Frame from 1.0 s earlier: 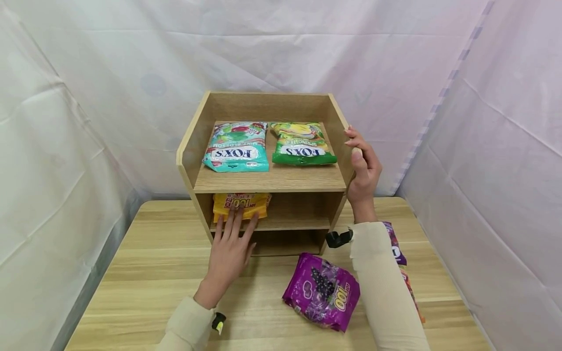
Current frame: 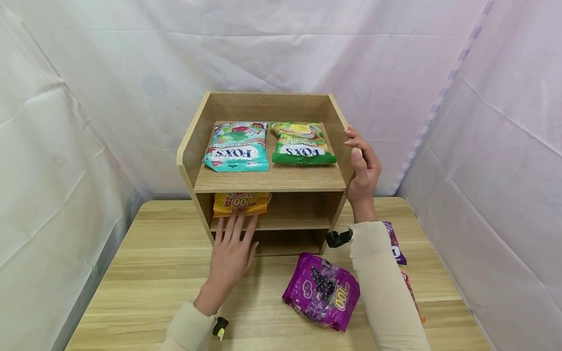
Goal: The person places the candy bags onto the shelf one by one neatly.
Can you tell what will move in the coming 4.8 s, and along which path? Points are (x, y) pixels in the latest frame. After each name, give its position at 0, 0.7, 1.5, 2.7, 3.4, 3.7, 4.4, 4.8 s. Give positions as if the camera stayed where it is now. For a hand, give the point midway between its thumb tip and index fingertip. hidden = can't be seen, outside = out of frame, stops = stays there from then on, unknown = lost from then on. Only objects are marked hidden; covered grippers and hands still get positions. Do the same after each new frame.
purple Lot 100 candy bag: (321, 292) (321, 292) (324, 291) (324, 292) (316, 296) (309, 299) (302, 300) (301, 299)
left hand: (256, 229) (275, 256) (310, 299) (311, 308) (298, 308) (289, 309) (282, 307) (290, 299)

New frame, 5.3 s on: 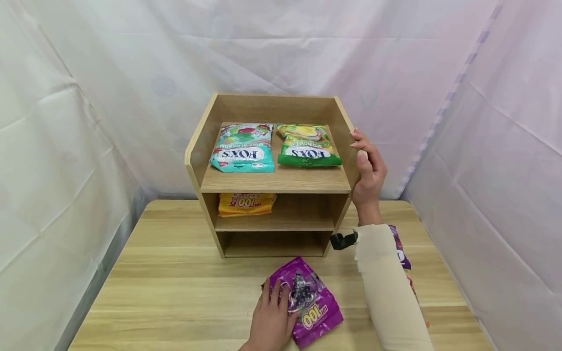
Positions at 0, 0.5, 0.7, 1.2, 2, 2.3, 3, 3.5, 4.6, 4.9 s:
left hand: (293, 302) (292, 299) (291, 296) (290, 291) (290, 289) (279, 285) stops

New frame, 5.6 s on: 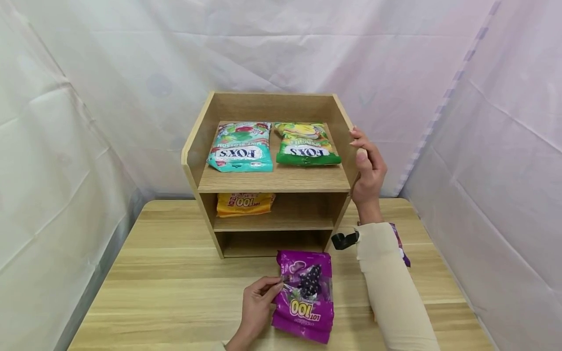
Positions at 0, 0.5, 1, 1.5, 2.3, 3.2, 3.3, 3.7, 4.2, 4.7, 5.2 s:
purple Lot 100 candy bag: (304, 294) (302, 285) (300, 269) (301, 244) (302, 223) (307, 218) (307, 219) (308, 220) (306, 220) (306, 217) (306, 214)
left hand: (282, 285) (277, 277) (272, 258) (274, 235) (278, 211) (282, 207) (283, 208) (309, 232) (314, 235) (314, 231) (313, 227)

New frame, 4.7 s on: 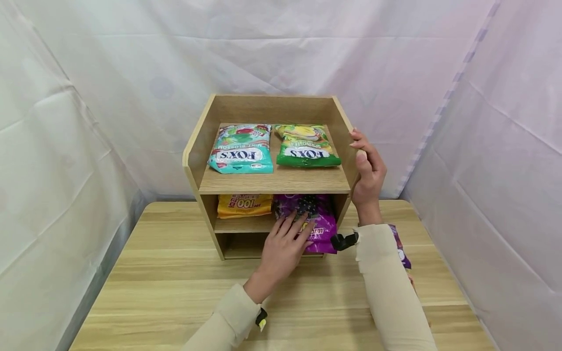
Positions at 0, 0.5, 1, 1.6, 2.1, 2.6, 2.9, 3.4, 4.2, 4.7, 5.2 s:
purple Lot 100 candy bag: (306, 218) (306, 216) (307, 213) (310, 210) (308, 210) (306, 211) (306, 210) (306, 208) stops
left hand: (314, 232) (313, 228) (313, 222) (311, 217) (308, 225) (307, 233) (306, 231) (306, 227) (303, 229) (288, 236) (249, 216)

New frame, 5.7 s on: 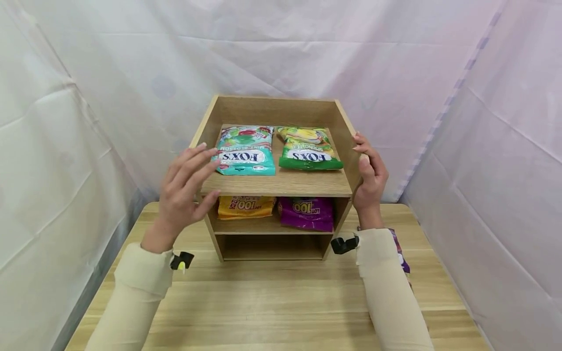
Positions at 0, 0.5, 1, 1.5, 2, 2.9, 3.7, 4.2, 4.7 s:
left hand: (219, 175) (207, 157) (206, 157) stops
right hand: (359, 152) (358, 152) (359, 153) (359, 152) (404, 188) (404, 247) (396, 280) (397, 289) (391, 292)

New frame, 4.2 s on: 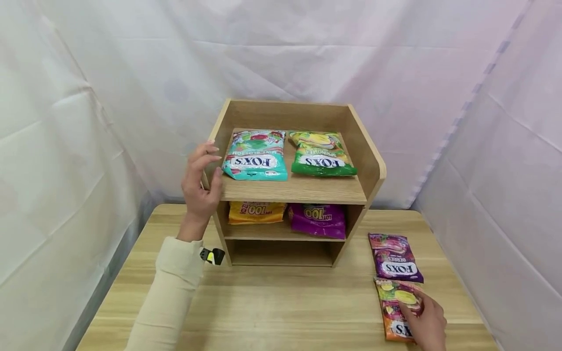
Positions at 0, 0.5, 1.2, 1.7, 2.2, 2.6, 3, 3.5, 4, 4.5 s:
red and orange Fox's Fruits candy bag: (400, 310) (392, 313) (358, 309) (339, 310) (325, 309) (316, 308) (305, 309) (305, 308) (301, 302) (298, 303)
right hand: (410, 299) (404, 302) (373, 302) (355, 301) (340, 302) (331, 302) (323, 302) (326, 308) (317, 302) (314, 296)

